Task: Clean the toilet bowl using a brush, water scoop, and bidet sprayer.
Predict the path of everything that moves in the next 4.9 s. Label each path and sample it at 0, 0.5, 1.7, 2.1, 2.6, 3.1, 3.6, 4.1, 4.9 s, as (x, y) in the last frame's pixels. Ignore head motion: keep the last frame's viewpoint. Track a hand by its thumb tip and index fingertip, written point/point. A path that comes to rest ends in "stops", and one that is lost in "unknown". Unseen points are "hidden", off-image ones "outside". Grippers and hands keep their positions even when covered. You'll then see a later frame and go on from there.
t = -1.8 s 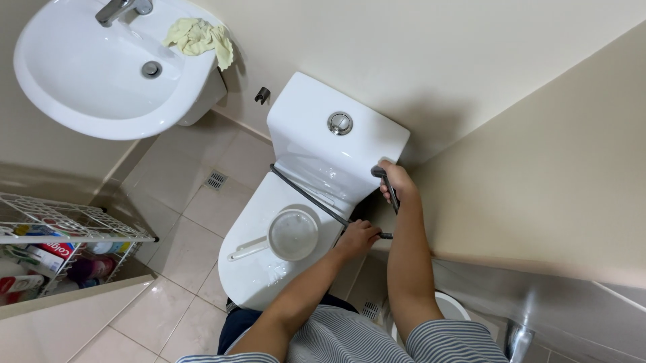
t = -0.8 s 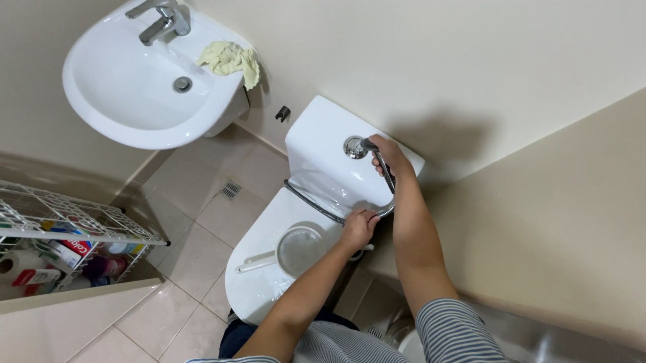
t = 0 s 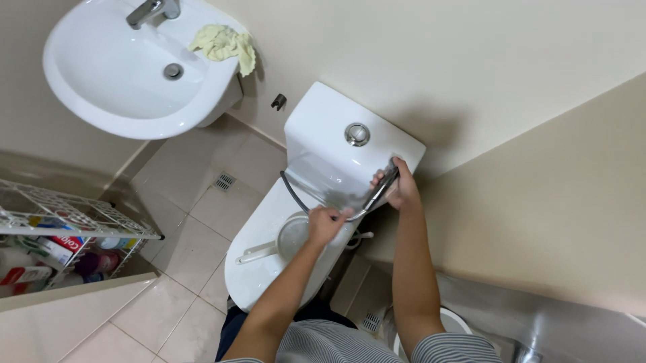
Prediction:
chrome bidet sprayer: (383, 184) (278, 179) (250, 177) (245, 172) (260, 119) (262, 109) (261, 108) (269, 84) (269, 84)
white plastic water scoop: (291, 240) (291, 240) (291, 240) (291, 240) (291, 240) (291, 240) (291, 240) (291, 240) (303, 216)
left hand: (351, 213)/(338, 218) (230, 175)/(237, 193) (245, 166)/(251, 172) (249, 162)/(255, 161) (251, 138)/(259, 140) (250, 146)/(256, 154) (238, 145)/(252, 156) (263, 219)/(266, 219) (272, 235)/(270, 231)
right hand: (395, 157)/(385, 170) (294, 182)/(290, 178) (231, 183)/(241, 187) (223, 171)/(236, 174) (256, 115)/(260, 122) (264, 105)/(275, 110) (259, 124)/(276, 124) (270, 224)/(277, 224) (281, 266)/(288, 263)

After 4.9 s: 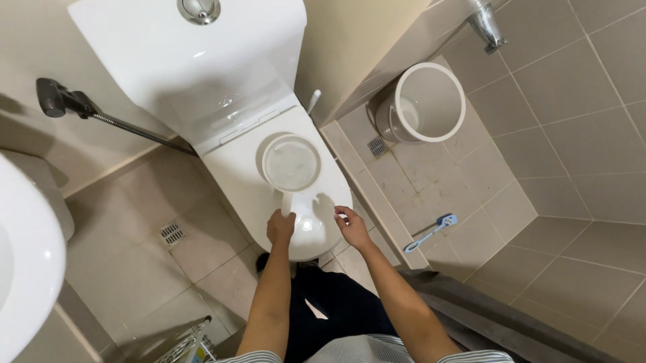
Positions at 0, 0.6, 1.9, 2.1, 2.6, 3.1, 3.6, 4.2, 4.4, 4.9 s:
white plastic water scoop: (291, 168) (283, 212) (262, 273) (263, 282) (280, 296) (274, 324) (284, 342) (288, 313) (295, 303) (313, 246)
left hand: (296, 213)/(289, 214) (283, 257)/(275, 256) (276, 319)/(268, 321) (279, 324)/(272, 327) (300, 341)/(288, 341) outside outside (322, 359)/(314, 359) (334, 347)/(327, 349) (351, 303)/(344, 304)
right hand: (334, 217)/(335, 208) (304, 195)/(298, 194) (302, 192)/(296, 185) (312, 213)/(305, 207) (293, 240)/(279, 240) (319, 273)/(309, 273) (295, 289)/(285, 284) (372, 255)/(372, 253) (376, 246)/(379, 249) (353, 235)/(348, 222)

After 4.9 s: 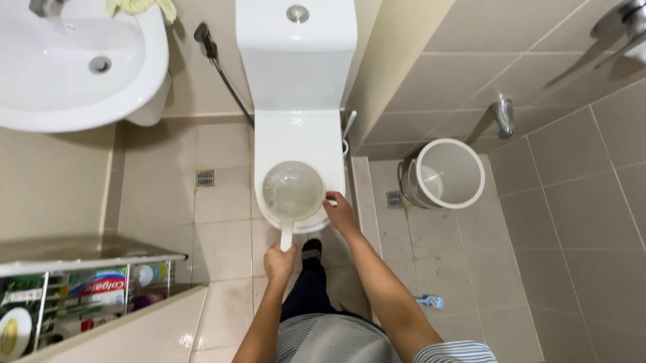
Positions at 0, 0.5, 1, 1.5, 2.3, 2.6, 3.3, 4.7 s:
white plastic water scoop: (293, 195) (312, 131) (333, 61) (330, 32) (331, 24) stops
white-handled toilet brush with black head: (348, 125) (348, 125) (348, 125) (348, 125) (348, 125) (347, 128) (344, 136) (362, 148)
left hand: (294, 246)/(288, 247) (311, 178)/(304, 182) (337, 95)/(329, 102) (339, 54)/(336, 56) (322, 48)/(322, 27) (356, 93)/(356, 79) (349, 163)/(347, 159) (331, 140)/(334, 140)
right hand: (324, 200)/(326, 193) (331, 149)/(334, 146) (332, 82)/(332, 78) (333, 54)/(331, 41) (336, 66)/(336, 44) (353, 95)/(352, 86) (350, 141)/(353, 127) (365, 164)/(361, 167)

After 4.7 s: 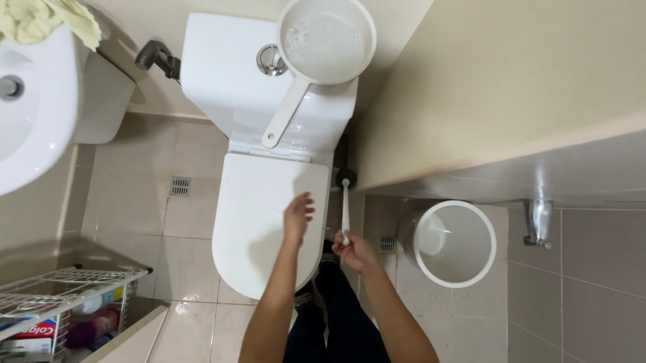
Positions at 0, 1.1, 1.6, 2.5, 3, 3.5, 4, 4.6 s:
white plastic water scoop: (323, 46) (309, 70) (305, 147) (320, 167) (321, 160) (326, 156) (331, 177) (327, 126)
white-handled toilet brush with black head: (345, 207) (363, 200) (351, 238) (381, 222) (386, 211) (385, 213) (388, 212) (387, 220)
left hand: (304, 199)/(310, 196) (308, 140)/(304, 157) (303, 220)/(299, 236) (331, 216)/(330, 232) (334, 202)/(330, 217) (337, 195)/(332, 209) (340, 217)/(344, 230) (345, 188)/(350, 202)
right hand: (347, 229)/(341, 233) (359, 227)/(361, 246) (357, 251)/(353, 259) (383, 248)/(384, 250) (388, 239)/(388, 238) (387, 240)/(390, 237) (391, 234)/(392, 237) (383, 222)/(384, 230)

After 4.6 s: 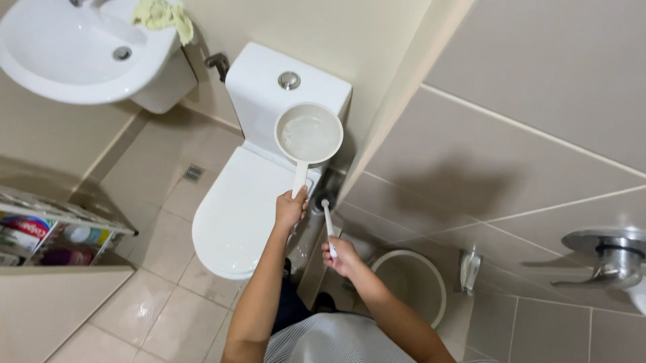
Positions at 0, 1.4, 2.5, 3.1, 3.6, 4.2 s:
white plastic water scoop: (308, 138) (312, 81) stops
white-handled toilet brush with black head: (329, 226) (318, 221) (291, 237) (264, 242) (263, 250) (273, 216)
left hand: (306, 186)/(306, 199) (275, 149)/(289, 153) (242, 282)/(248, 283) (205, 298)/(212, 293) (202, 311)/(210, 307) (203, 311)/(210, 308)
right hand: (330, 236)/(328, 242) (329, 252)/(328, 249) (328, 265)/(327, 251) (300, 273)/(304, 267) (293, 267)/(308, 266) (291, 243)/(304, 243)

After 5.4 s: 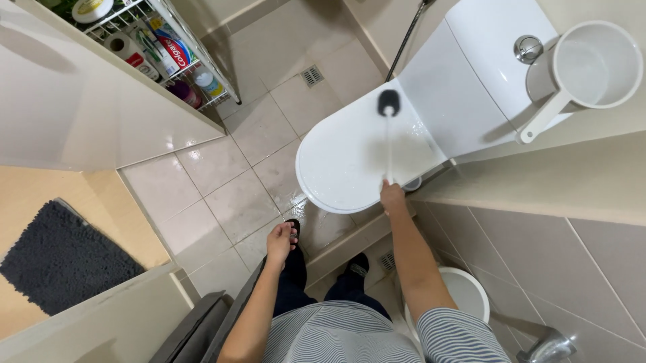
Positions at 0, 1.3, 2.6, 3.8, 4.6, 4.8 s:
white-handled toilet brush with black head: (390, 143) (362, 173) (394, 201) (400, 241) (352, 202) (350, 199)
left hand: (288, 224)/(294, 225) (289, 229)/(296, 229) (288, 238)/(293, 236) (295, 237)/(300, 236) (286, 242)/(291, 241) (283, 240)/(288, 239)
right hand: (387, 180)/(387, 195) (381, 206)/(393, 214) (396, 242)/(401, 250) (420, 282)/(426, 288) (369, 239)/(378, 244) (374, 231)/(385, 235)

